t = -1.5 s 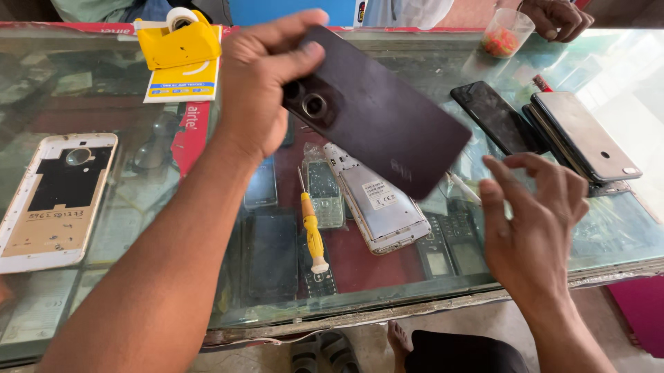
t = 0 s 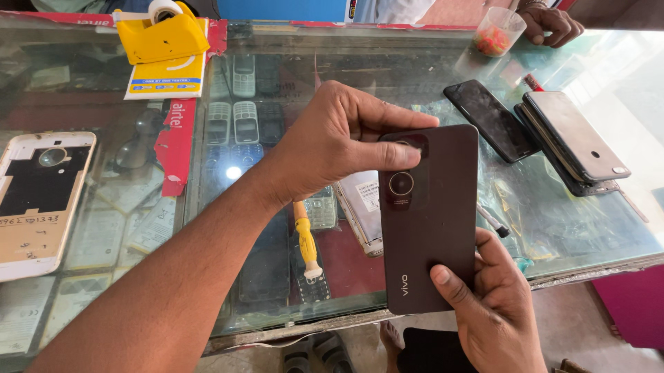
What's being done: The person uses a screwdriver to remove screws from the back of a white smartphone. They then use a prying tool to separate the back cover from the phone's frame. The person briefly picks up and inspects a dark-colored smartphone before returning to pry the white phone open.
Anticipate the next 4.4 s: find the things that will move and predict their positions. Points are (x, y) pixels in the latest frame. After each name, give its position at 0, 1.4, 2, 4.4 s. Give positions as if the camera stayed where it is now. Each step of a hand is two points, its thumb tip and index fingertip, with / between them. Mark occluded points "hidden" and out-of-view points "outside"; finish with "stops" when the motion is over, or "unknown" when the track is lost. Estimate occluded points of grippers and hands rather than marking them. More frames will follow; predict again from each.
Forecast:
white smartphone with exposed back: (362, 205) (362, 205) (362, 205) (377, 198)
left hand: (411, 157)/(428, 126) (410, 136)/(436, 129) (415, 196)/(440, 130) (376, 163)/(374, 142)

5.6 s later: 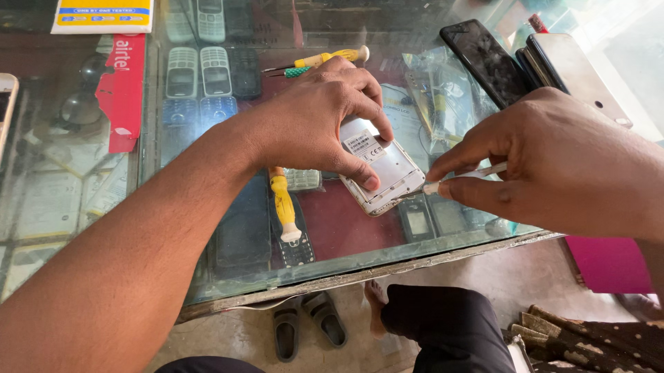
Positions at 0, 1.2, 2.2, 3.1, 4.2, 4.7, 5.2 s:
right hand: (440, 189)/(442, 177) (471, 193)/(466, 183) (478, 198)/(513, 184) (438, 201)/(428, 180) (460, 193)/(484, 177) (468, 208)/(469, 194) (484, 204)/(492, 200)

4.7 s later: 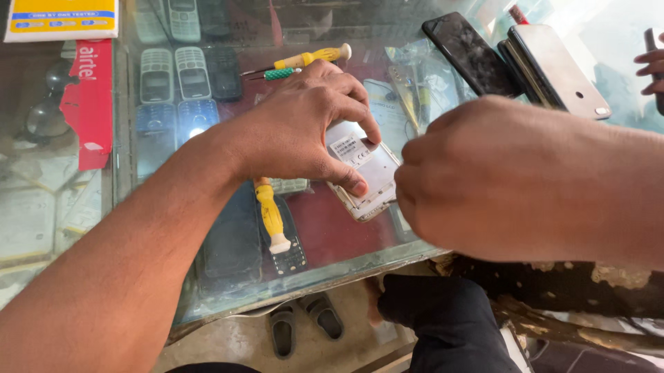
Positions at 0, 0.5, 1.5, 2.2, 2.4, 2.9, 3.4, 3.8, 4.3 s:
right hand: (458, 205)/(458, 191) (473, 201)/(481, 197) (461, 197)/(484, 180) (441, 193)/(415, 176) (456, 190)/(457, 180) (429, 203)/(491, 184) (431, 206)/(478, 181) (449, 199)/(439, 179) (453, 198)/(446, 184)

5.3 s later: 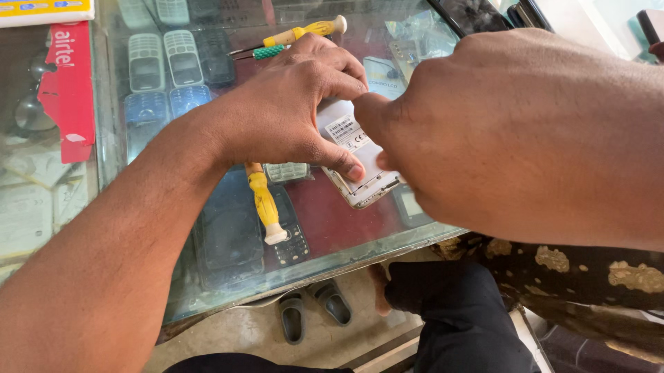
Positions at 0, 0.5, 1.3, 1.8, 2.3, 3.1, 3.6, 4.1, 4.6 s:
white screwdriver with black cap: (402, 178) (402, 178) (409, 174) (414, 171) hidden hidden (409, 176) (420, 167) (432, 157)
right hand: (450, 183)/(413, 127) (456, 169)/(405, 126) (445, 176)/(411, 125) (405, 181)/(359, 110) (423, 180)/(398, 102) (437, 176)/(433, 151) (442, 177)/(413, 145) (423, 174)/(400, 133) (416, 172)/(420, 143)

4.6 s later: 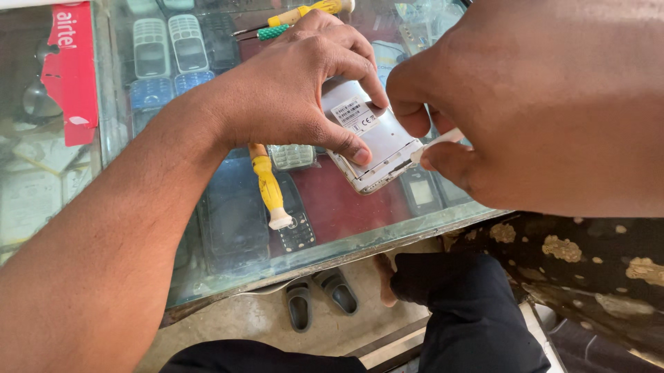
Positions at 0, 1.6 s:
white smartphone with exposed back: (362, 125) (399, 125)
white screwdriver with black cap: (442, 142) outside
left hand: (359, 173)/(375, 111) (404, 122)/(390, 92)
right hand: (425, 158)/(430, 127) (3, 125)/outside

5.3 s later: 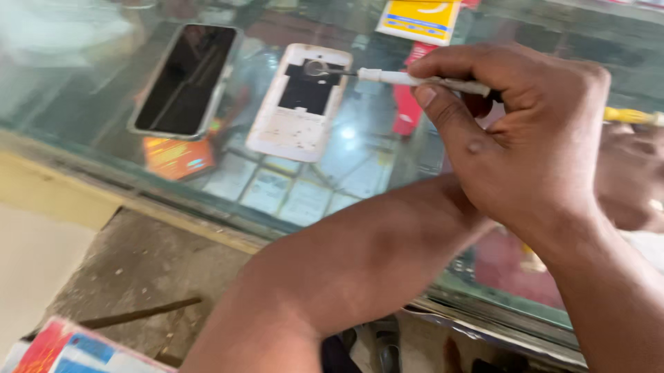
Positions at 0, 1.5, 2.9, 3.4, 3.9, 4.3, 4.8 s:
white smartphone with exposed back: hidden (615, 250) (619, 261) (623, 269) stops
white screwdriver with black cap: (407, 79) outside outside outside outside outside outside
right hand: (435, 90)/(438, 63) outside outside outside outside outside outside

